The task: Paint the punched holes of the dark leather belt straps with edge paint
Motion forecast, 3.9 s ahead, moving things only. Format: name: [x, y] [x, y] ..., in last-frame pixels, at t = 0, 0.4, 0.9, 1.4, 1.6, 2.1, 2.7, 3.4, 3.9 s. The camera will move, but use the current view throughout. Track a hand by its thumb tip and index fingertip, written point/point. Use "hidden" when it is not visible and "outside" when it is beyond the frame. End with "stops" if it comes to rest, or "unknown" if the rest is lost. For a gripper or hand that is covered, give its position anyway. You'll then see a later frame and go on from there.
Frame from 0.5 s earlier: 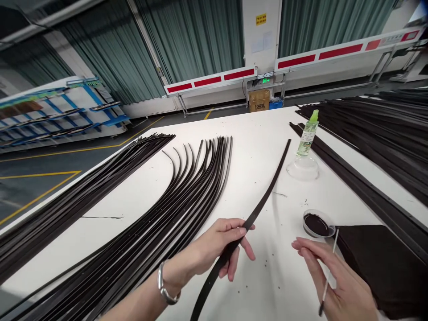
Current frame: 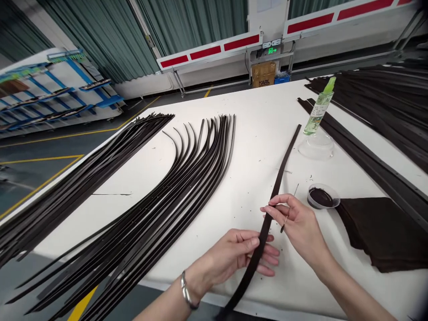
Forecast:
dark leather belt strap: [270, 211] [275, 195] [269, 179] [273, 178] [274, 178] [278, 178] [278, 183] stops
thin metal paint applicator rod: [290, 209] [311, 186] [360, 181] [341, 184] [341, 184] [349, 182] [321, 208] [318, 208] [316, 212]
left hand: [262, 242]/[276, 246] [273, 224]/[280, 221] [273, 204]/[276, 204] [273, 210]/[279, 208] [275, 209]/[280, 208] [284, 211]/[285, 205] stops
right hand: [268, 206]/[272, 205] [294, 176]/[284, 175] [339, 181]/[329, 190] [326, 186]/[327, 198] [324, 186]/[326, 198] [341, 179]/[328, 189] [313, 212]/[299, 209] [306, 211]/[293, 210] [302, 214]/[290, 212]

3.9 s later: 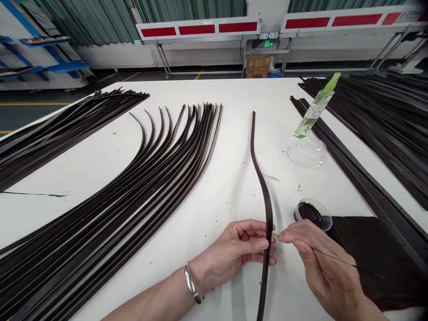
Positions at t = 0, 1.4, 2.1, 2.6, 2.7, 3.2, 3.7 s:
thin metal paint applicator rod: [316, 251] [366, 211] [342, 208] [354, 217] [346, 227] [323, 251] [318, 254]
left hand: [271, 243]/[275, 233] [264, 237]/[270, 236] [266, 236]/[272, 234] [268, 242]/[271, 231] [269, 244]/[271, 232] stops
right hand: [296, 248]/[282, 247] [347, 206]/[328, 214] [322, 207]/[322, 221] [345, 215]/[323, 225] [333, 224]/[314, 234] [305, 250]/[290, 248] [297, 250]/[284, 249]

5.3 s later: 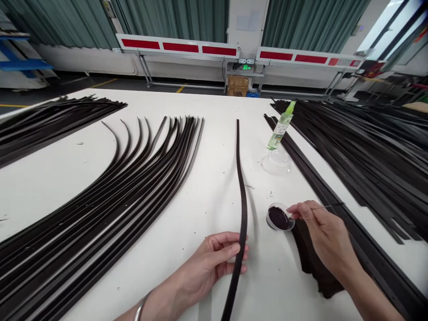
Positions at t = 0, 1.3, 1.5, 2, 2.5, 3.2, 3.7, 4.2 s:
thin metal paint applicator rod: [314, 210] [298, 232] [295, 236] [301, 213] [318, 209] [285, 246] [279, 248] [280, 250]

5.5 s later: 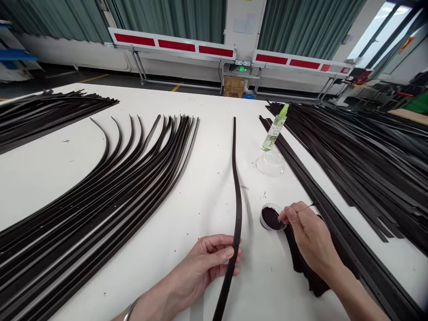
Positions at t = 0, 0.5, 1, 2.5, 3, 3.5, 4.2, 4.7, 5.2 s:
thin metal paint applicator rod: [298, 211] [290, 212] [287, 228] [274, 255] [268, 228] [300, 212] [299, 213] [280, 250] [274, 257]
left hand: [234, 249]/[237, 244] [235, 249]/[238, 244] [233, 252]/[236, 245] [233, 249]/[237, 243] [235, 258]/[243, 252] [234, 254]/[236, 247] stops
right hand: [287, 211]/[281, 221] [280, 214]/[277, 223] [277, 230]/[264, 242] [262, 252]/[246, 252] [243, 218]/[246, 221] [288, 211]/[279, 216] [289, 212]/[281, 222] [271, 248]/[257, 257] [258, 256]/[244, 261]

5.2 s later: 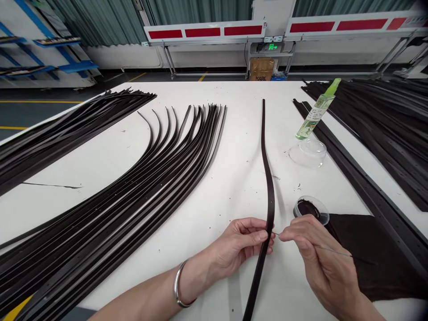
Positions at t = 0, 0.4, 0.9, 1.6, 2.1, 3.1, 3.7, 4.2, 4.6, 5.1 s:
dark leather belt strap: [270, 185] [270, 185] [268, 184] [275, 184] [272, 178] [270, 182] [271, 182] [270, 183] [268, 181] [277, 180]
thin metal paint applicator rod: [317, 246] [313, 249] [332, 238] [343, 208] [336, 205] [342, 226] [322, 248] [316, 252] [335, 250] [315, 222]
left hand: [270, 234]/[270, 228] [270, 234]/[271, 228] [268, 232]/[271, 227] [271, 241]/[273, 237] [268, 235]/[268, 231] [272, 239]/[273, 231] [272, 238]/[273, 229] [272, 237]/[274, 229] [269, 234]/[272, 226] [271, 244]/[277, 240]
right hand: [297, 243]/[282, 244] [295, 244]/[282, 247] [306, 233]/[290, 224] [320, 200]/[309, 189] [323, 205]/[315, 212] [332, 224]/[311, 233] [301, 245]/[287, 247] [294, 247]/[284, 249] [311, 242]/[292, 233] [283, 204]/[285, 206]

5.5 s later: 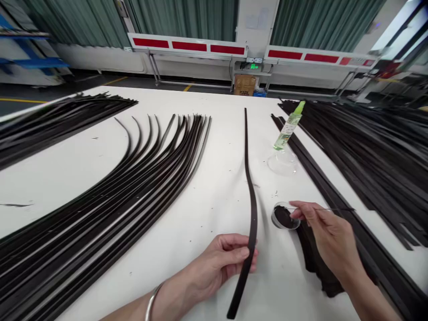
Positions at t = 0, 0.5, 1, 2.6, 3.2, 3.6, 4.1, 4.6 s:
thin metal paint applicator rod: [320, 210] [303, 210] [322, 219] [308, 239] [294, 256] [291, 263] [289, 256] [294, 222]
right hand: [303, 208]/[293, 207] [293, 211]/[287, 218] [316, 214]/[299, 221] [300, 236]/[284, 247] [276, 254]/[263, 257] [272, 256]/[260, 259] [276, 256]/[262, 261] [281, 222]/[271, 229]

